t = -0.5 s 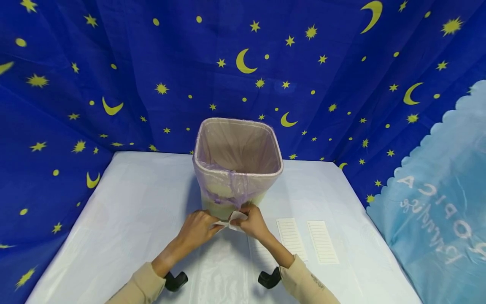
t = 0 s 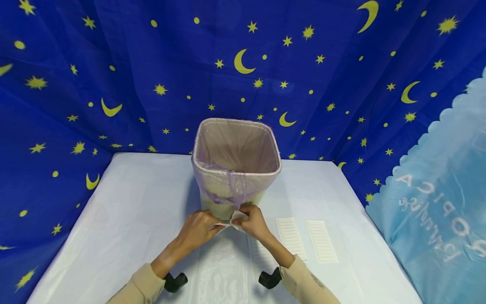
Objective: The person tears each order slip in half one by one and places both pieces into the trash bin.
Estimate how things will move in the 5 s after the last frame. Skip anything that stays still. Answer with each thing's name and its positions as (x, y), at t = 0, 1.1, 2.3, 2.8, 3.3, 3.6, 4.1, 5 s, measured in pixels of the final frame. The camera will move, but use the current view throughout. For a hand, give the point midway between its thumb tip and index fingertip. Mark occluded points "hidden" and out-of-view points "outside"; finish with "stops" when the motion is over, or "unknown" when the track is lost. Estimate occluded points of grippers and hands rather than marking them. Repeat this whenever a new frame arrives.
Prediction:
white paper order slip: (230, 222) (232, 222) (235, 205) (237, 186) (239, 163) (238, 150) (236, 144) (236, 149)
left hand: (223, 228) (221, 222) (217, 203) (219, 185) (224, 160) (224, 146) (224, 139) (224, 145)
right hand: (230, 221) (237, 218) (246, 198) (247, 179) (247, 154) (247, 142) (245, 138) (246, 143)

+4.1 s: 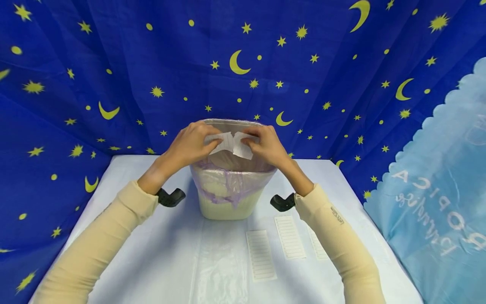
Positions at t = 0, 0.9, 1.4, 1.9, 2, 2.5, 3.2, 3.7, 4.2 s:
left hand: (220, 139) (221, 145) (219, 150) (217, 153) (217, 153) (223, 146) (234, 176) (251, 210) (262, 228)
right hand: (240, 138) (242, 143) (242, 147) (240, 151) (241, 151) (242, 149) (248, 169) (263, 188) (270, 205)

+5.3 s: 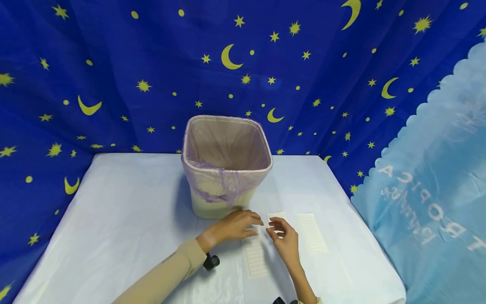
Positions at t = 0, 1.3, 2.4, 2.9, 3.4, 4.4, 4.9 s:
white paper order slip: (254, 253) (256, 253) (253, 250) (252, 250) (250, 249) (243, 244) (234, 234)
left hand: (258, 230) (262, 240) (255, 243) (253, 244) (253, 242) (237, 236) (230, 231)
right hand: (266, 225) (258, 246) (260, 248) (259, 251) (257, 248) (245, 239) (235, 229)

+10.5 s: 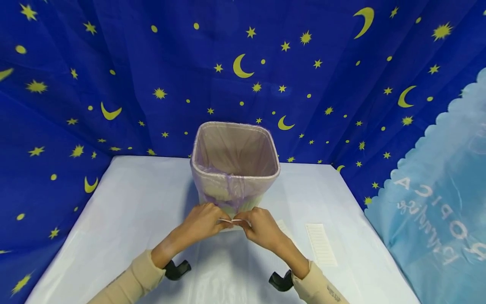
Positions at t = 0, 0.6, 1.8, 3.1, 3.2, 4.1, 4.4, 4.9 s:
white paper order slip: (234, 225) (236, 224) (239, 223) (241, 222) (241, 220) (238, 200) (238, 190) (239, 166)
left hand: (230, 226) (232, 226) (228, 230) (229, 223) (229, 219) (216, 195) (212, 183) (215, 162)
right hand: (234, 222) (236, 221) (235, 220) (246, 216) (248, 215) (250, 198) (255, 186) (253, 162)

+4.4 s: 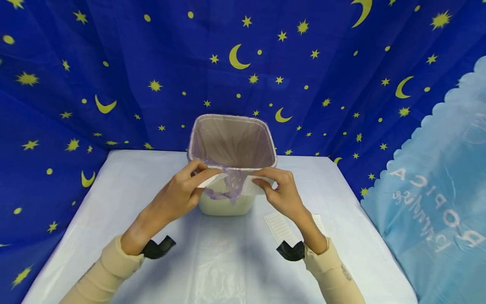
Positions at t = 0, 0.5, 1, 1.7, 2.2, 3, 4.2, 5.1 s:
white paper order slip: (235, 182) (236, 159) (236, 139) (234, 136) (234, 143) (232, 152) hidden hidden
left hand: (209, 176) (211, 155) (214, 137) (218, 130) (218, 138) (217, 147) (226, 147) (223, 168)
right hand: (252, 179) (250, 155) (249, 132) (244, 129) (241, 139) (241, 148) (240, 145) (249, 166)

